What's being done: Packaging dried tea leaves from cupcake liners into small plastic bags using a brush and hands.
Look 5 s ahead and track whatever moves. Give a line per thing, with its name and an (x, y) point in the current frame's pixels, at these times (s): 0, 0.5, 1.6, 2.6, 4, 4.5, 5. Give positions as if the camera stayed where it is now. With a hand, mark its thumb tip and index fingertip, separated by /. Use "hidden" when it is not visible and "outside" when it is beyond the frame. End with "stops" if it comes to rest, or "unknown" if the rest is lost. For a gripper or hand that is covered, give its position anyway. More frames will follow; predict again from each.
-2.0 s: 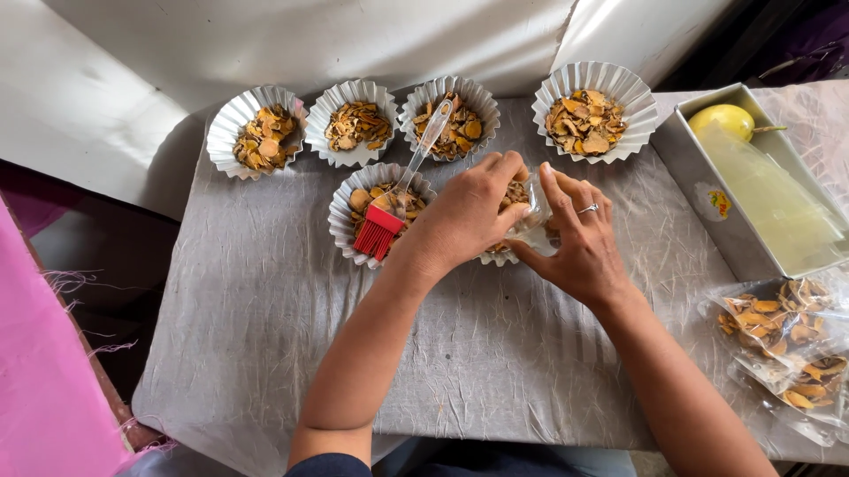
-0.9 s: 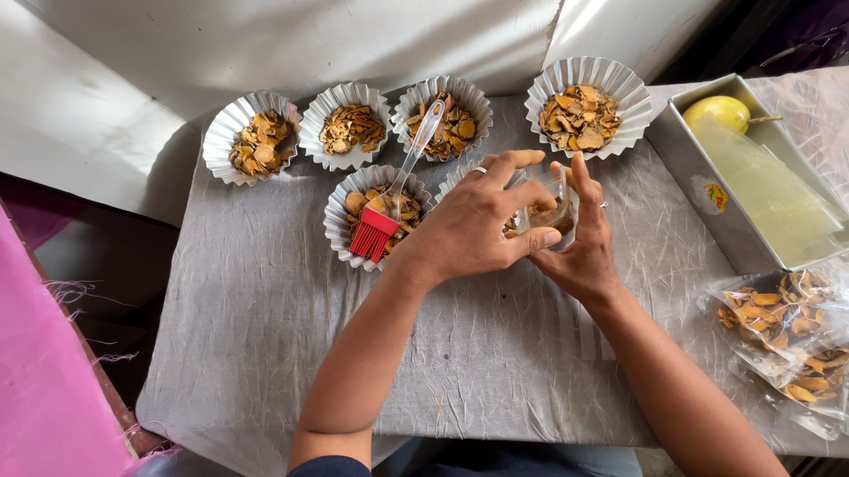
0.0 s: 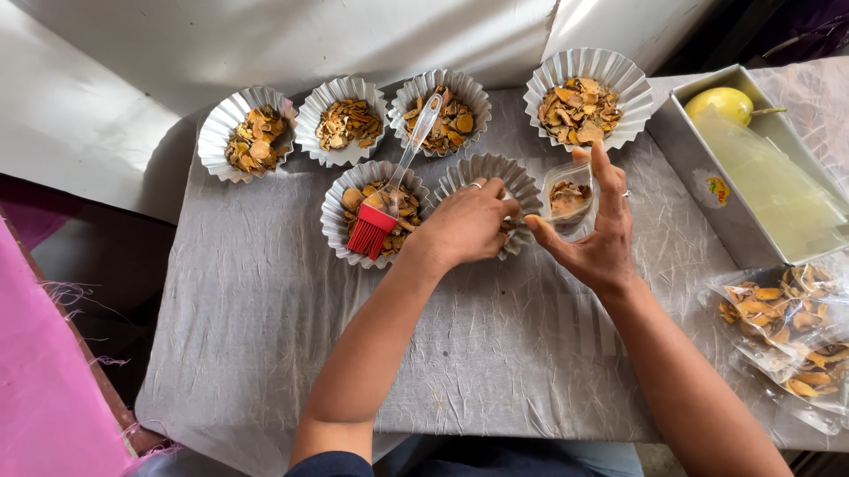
small clear plastic bag: (568, 200) (566, 202) (547, 207) (540, 203) (559, 212) (565, 208) (563, 206)
handful of dried orange-brown slices: (509, 223) (491, 219) (495, 181) (529, 196) hidden hidden hidden
left hand: (501, 236)/(507, 220) (477, 232)/(491, 211) (509, 196)/(511, 177) (504, 184)/(536, 169) (527, 227)/(544, 213) (470, 236)/(475, 242) (480, 231)/(488, 229)
right hand: (527, 219)/(602, 143) (528, 221)/(596, 146) (518, 228)/(563, 153) (502, 230)/(563, 148) (529, 221)/(558, 210) (530, 218)/(568, 166) (529, 218)/(566, 163)

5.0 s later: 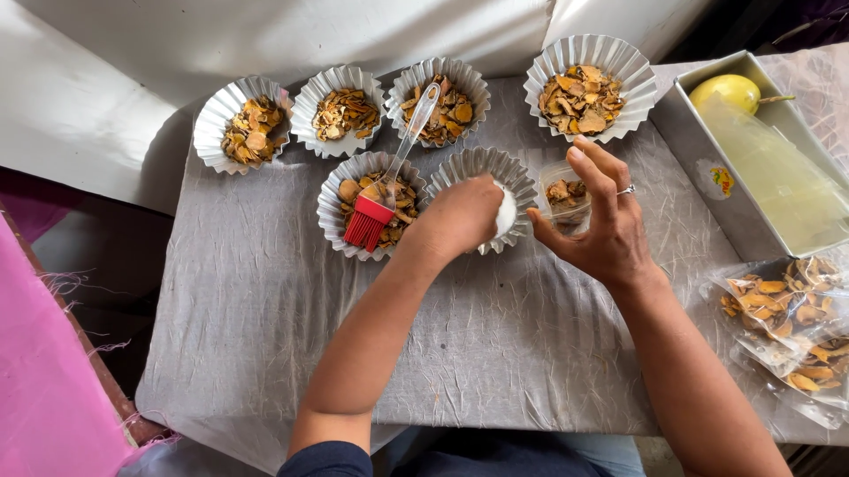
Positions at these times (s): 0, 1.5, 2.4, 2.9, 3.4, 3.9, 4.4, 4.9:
small clear plastic bag: (565, 196) (565, 199) (557, 200) (550, 205) (567, 191) (567, 192) (565, 194) (561, 195)
left hand: (481, 223)/(489, 220) (487, 225)/(494, 200) (496, 180)/(502, 180) (536, 172)/(555, 161) (474, 210)/(484, 208) (466, 205)/(477, 195) (484, 211)/(503, 206) (478, 210)/(493, 203)
right hand: (530, 209)/(568, 151) (531, 209)/(570, 148) (526, 216)/(595, 135) (516, 225)/(593, 138) (529, 212)/(612, 133) (528, 212)/(603, 133) (527, 215)/(594, 135) (527, 216)/(591, 136)

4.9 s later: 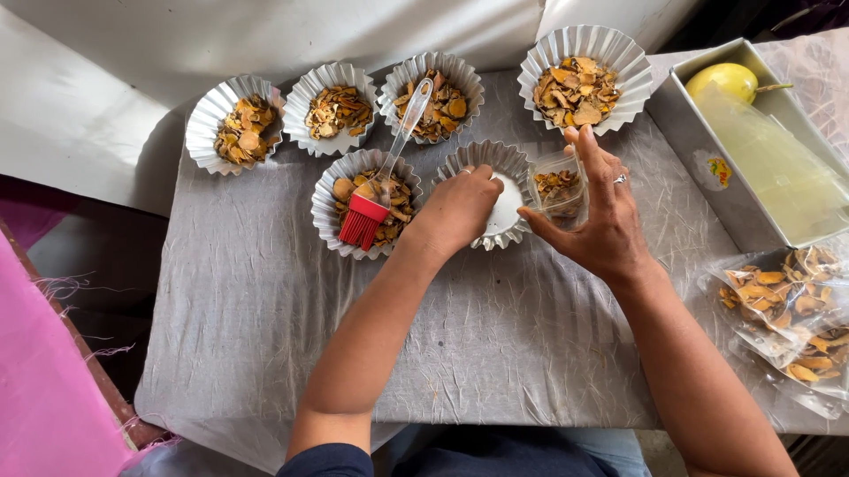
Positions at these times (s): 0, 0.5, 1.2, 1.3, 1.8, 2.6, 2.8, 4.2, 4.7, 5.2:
small clear plastic bag: (556, 188) (555, 191) (538, 209) (535, 206) (531, 222) (504, 215) (510, 220) hidden hidden hidden
left hand: (474, 204)/(489, 198) (482, 188)/(484, 186) (523, 216)/(519, 211) (518, 218)/(513, 217) (509, 235)/(508, 223) (509, 176)/(502, 168) (506, 166)/(501, 175) (502, 222)/(475, 209) (524, 258)/(510, 258) (399, 197)/(413, 194)
right hand: (522, 210)/(585, 127) (520, 213)/(583, 129) (505, 232)/(599, 134) (539, 218)/(595, 129) (554, 196)/(549, 189) (534, 161)/(528, 154) (529, 159)/(525, 156) (830, 238)/(811, 256) unknown

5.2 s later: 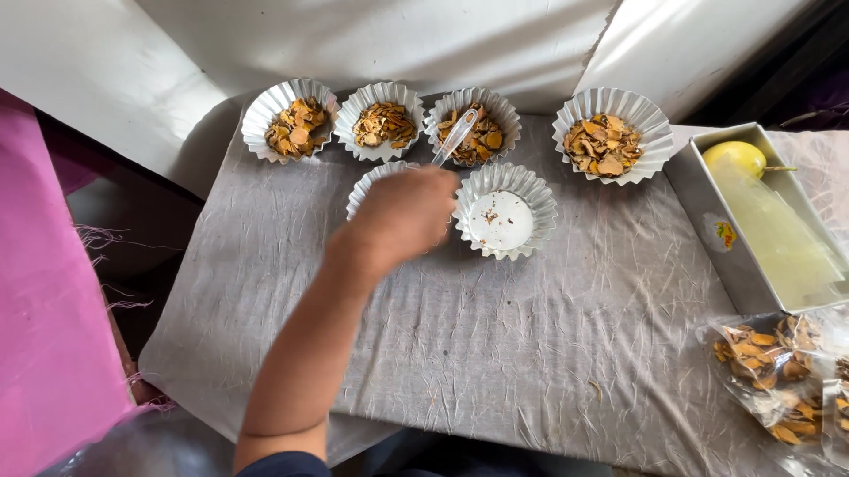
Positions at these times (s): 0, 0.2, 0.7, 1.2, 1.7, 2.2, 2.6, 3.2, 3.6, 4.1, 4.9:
red silicone brush with clear handle: (443, 155) (443, 155) (443, 155) (443, 155) (443, 155) (469, 191) (460, 212) (442, 214) (458, 213) (433, 204) (454, 220)
fluted metal cupcake liner: (504, 211) (504, 211) (526, 242) (598, 244) stops
fluted metal cupcake liner: (387, 201) (398, 211) (399, 222) (470, 241) (490, 236) stops
dried orange slice: hidden hidden hidden hidden hidden hidden hidden (499, 227) (540, 213) (582, 221) (582, 221)
left hand: (432, 214)/(443, 214) (363, 204)/(363, 202) (354, 224)/(352, 207) (428, 261)/(424, 235) (458, 206)/(444, 230) (470, 159)/(467, 180) (471, 207)/(457, 207) (445, 211)/(448, 206) (464, 219)/(467, 208) (439, 199)/(435, 182) (455, 219)/(455, 204)

